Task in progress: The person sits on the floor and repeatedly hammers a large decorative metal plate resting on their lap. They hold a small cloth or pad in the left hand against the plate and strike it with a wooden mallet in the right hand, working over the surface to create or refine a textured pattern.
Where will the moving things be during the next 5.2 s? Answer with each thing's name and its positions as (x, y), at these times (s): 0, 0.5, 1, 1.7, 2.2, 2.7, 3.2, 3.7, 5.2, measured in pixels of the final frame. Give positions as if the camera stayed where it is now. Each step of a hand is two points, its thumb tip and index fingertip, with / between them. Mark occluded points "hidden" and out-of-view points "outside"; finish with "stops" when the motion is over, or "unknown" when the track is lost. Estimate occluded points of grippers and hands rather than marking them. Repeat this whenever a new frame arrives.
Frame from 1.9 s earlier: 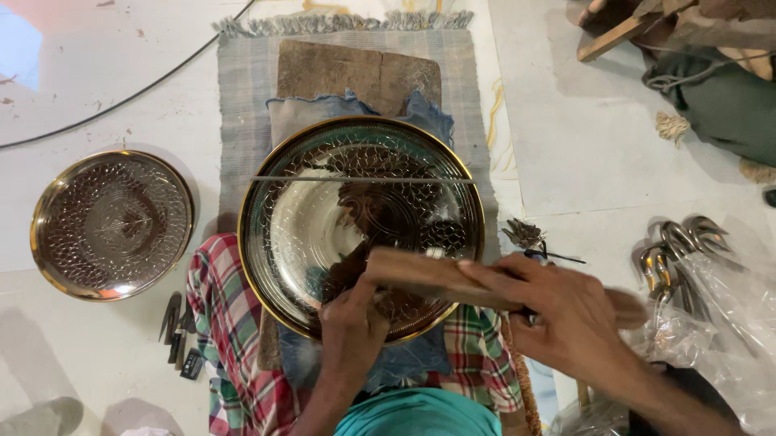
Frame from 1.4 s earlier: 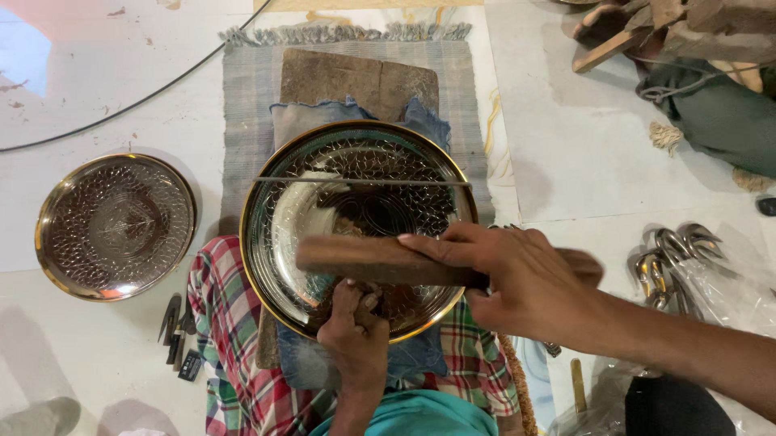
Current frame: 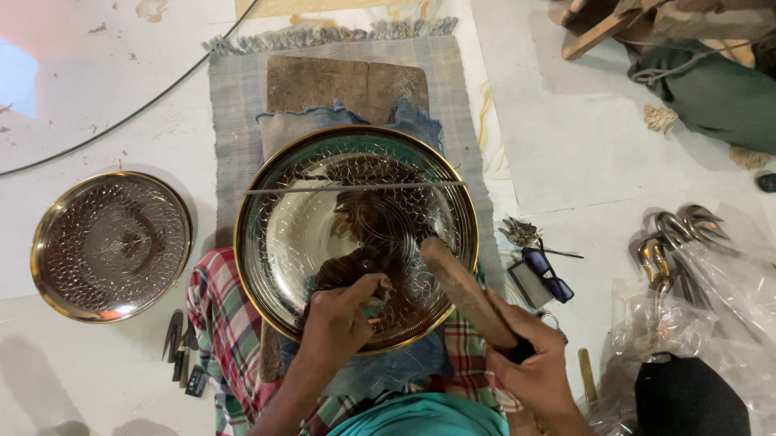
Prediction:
wooden stick mallet: (481, 311) (462, 274) (479, 273) (442, 256) (442, 258) (464, 266) (483, 263) (524, 308) (505, 287)
small metal chisel: (381, 294) (370, 297) (365, 306) (373, 298) (371, 312) (398, 301) (402, 299) hidden (410, 295)
left hand: (357, 307)/(381, 276) (361, 317)/(367, 282) (358, 317)/(349, 288) (365, 312)/(370, 285) (366, 299)/(363, 288) (387, 303)/(389, 281) (393, 308)/(396, 279) (403, 307)/(423, 283) (392, 307)/(410, 280)
right hand: (485, 350)/(489, 291) (485, 316)/(438, 246) (481, 296)/(410, 244) (456, 281)/(384, 235) (470, 299)/(431, 233) (483, 295)/(440, 239) (508, 296)/(445, 238) (523, 328)/(512, 275) (511, 316)/(505, 259)

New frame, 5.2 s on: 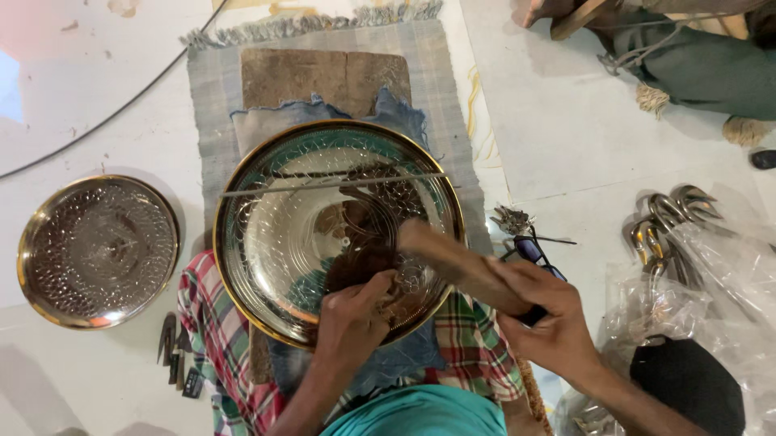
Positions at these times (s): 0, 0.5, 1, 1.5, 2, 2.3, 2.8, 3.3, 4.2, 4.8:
wooden stick mallet: (487, 281) (498, 278) (457, 259) (449, 256) (496, 308) (482, 336) (489, 330) (463, 251) (471, 272) (483, 288)
small metal chisel: (393, 291) (384, 305) (369, 287) (374, 293) (396, 287) (409, 283) (410, 289) (369, 289) (373, 278) (395, 273)
left hand: (375, 304)/(392, 276) (370, 312)/(376, 277) (360, 291)/(366, 267) (367, 299)/(371, 274) (392, 296)/(395, 278) (377, 294)/(412, 272) (406, 301)/(407, 284) (361, 305)/(363, 269) (355, 300)/(371, 271) (352, 294)/(370, 266)
right hand: (495, 310)/(486, 252) (500, 313)/(455, 242) (480, 289)/(436, 228) (480, 293)/(418, 223) (507, 335)/(490, 275) (480, 370)/(489, 313) (488, 344)/(503, 302) (495, 288)/(437, 237) (492, 309)/(455, 243) (486, 311)/(464, 253)

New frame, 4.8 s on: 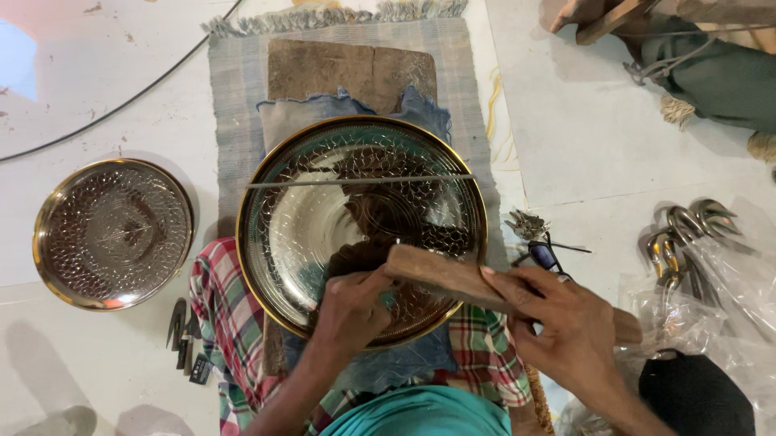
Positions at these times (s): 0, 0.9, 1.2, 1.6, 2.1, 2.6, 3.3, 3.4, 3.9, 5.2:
wooden stick mallet: (512, 294) (533, 356) (525, 342) (487, 336) (509, 358) (509, 300) (501, 251) (498, 252) (503, 312) (521, 341)
small metal chisel: (422, 274) (460, 269) (466, 284) (459, 300) (451, 303) (445, 266) (411, 257) (398, 244) (456, 262) (456, 281)
left hand: (377, 293)/(397, 266) (434, 272)/(477, 267) (430, 278)/(481, 282) (437, 291)/(464, 300) (434, 290)/(463, 312) (411, 269)/(462, 258) (396, 263)/(412, 241) (398, 258)/(408, 239) (421, 267)/(471, 248) (419, 273)/(469, 278)
right hand: (513, 317)/(495, 258) (496, 380)/(512, 357) (485, 357)/(503, 341) (464, 349)/(481, 336) (462, 349)/(481, 345) (506, 335)/(518, 311) (533, 299)/(525, 253) (524, 296)/(523, 260) (478, 344)/(488, 316) (477, 352)/(495, 330)

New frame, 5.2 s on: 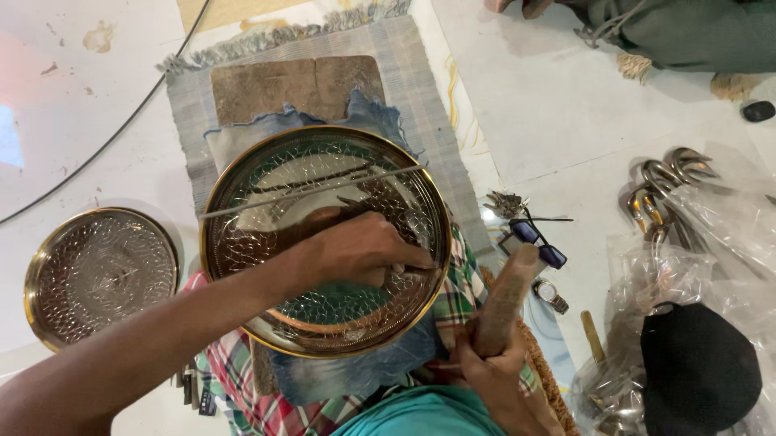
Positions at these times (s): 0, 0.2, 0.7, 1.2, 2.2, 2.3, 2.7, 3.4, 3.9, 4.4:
wooden stick mallet: (500, 317) (482, 288) (465, 232) (441, 235) (477, 293) (488, 302) (464, 311) (443, 243) (445, 249) (459, 268)
small metal chisel: (420, 269) (410, 260) (380, 254) (388, 252) (415, 266) (417, 267) (403, 270) (375, 253) (387, 258) (399, 264)
left hand: (383, 267)/(431, 264) (384, 266)/(421, 255) (366, 266)/(381, 236) (369, 263)/(387, 238) (383, 266)/(427, 257) (383, 265)/(430, 260) (382, 273)/(420, 267) (361, 265)/(379, 241) (374, 276)/(395, 249) (373, 280)/(409, 251)
right hand: (459, 336)/(474, 311) (477, 321)/(484, 295) (478, 274)/(478, 242) (454, 275)/(452, 237) (474, 325)/(482, 297) (471, 333)/(479, 303) (464, 338)/(476, 309) (473, 281)/(472, 249) (473, 278)/(460, 240) (484, 300)/(480, 264)

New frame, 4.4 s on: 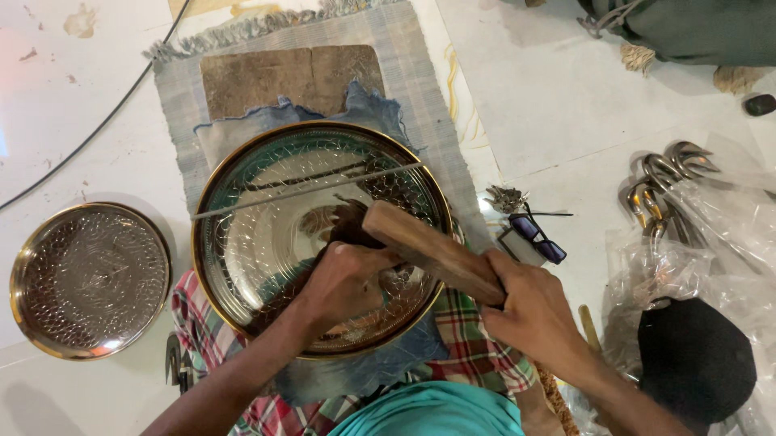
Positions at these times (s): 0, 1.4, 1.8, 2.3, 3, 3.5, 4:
wooden stick mallet: (461, 270) (495, 284) (471, 262) (460, 256) (480, 248) (511, 331) (496, 287)
small metal chisel: (399, 265) (395, 272) (372, 284) (370, 278) (387, 269) (410, 285) (397, 274)
left hand: (372, 282)/(409, 253) (372, 288)/(398, 267) (361, 289)/(375, 266) (358, 280)/(368, 264) (366, 283)/(388, 257) (382, 287)/(421, 274) (370, 291)/(394, 266)
right hand: (486, 304)/(482, 266) (497, 319)/(497, 287) (496, 290)/(479, 246) (486, 289)/(464, 231) (497, 295)/(486, 251) (489, 344)/(500, 314) (508, 320)/(512, 291)

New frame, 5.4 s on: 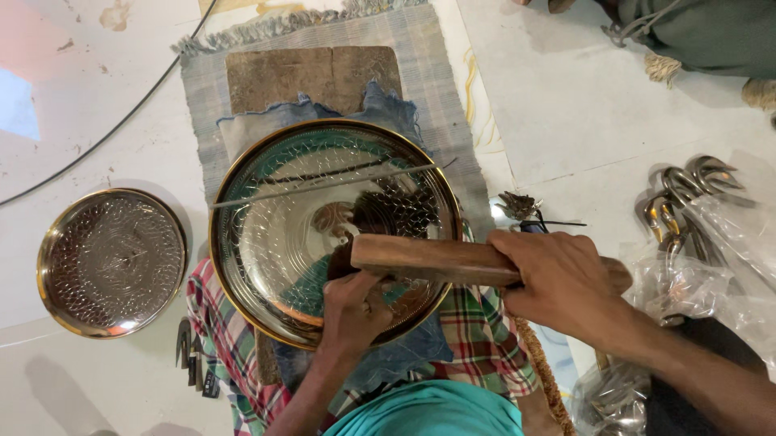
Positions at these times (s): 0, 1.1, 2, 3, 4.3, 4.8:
wooden stick mallet: (489, 264) (485, 349) (479, 258) (458, 250) (511, 355) (502, 334)
small metal chisel: (386, 282) (414, 315) (385, 282) (380, 291) (418, 306) (370, 276)
left hand: (373, 281)/(387, 264) (396, 296)/(428, 314) (372, 295)/(384, 264) (369, 286)/(378, 271) (385, 304)/(420, 302) (377, 289)/(381, 269)
right hand: (508, 298)/(491, 247) (489, 369)/(501, 344) (494, 298)/(469, 235) (482, 279)/(403, 231) (505, 393)/(513, 348) (493, 369)/(516, 323)

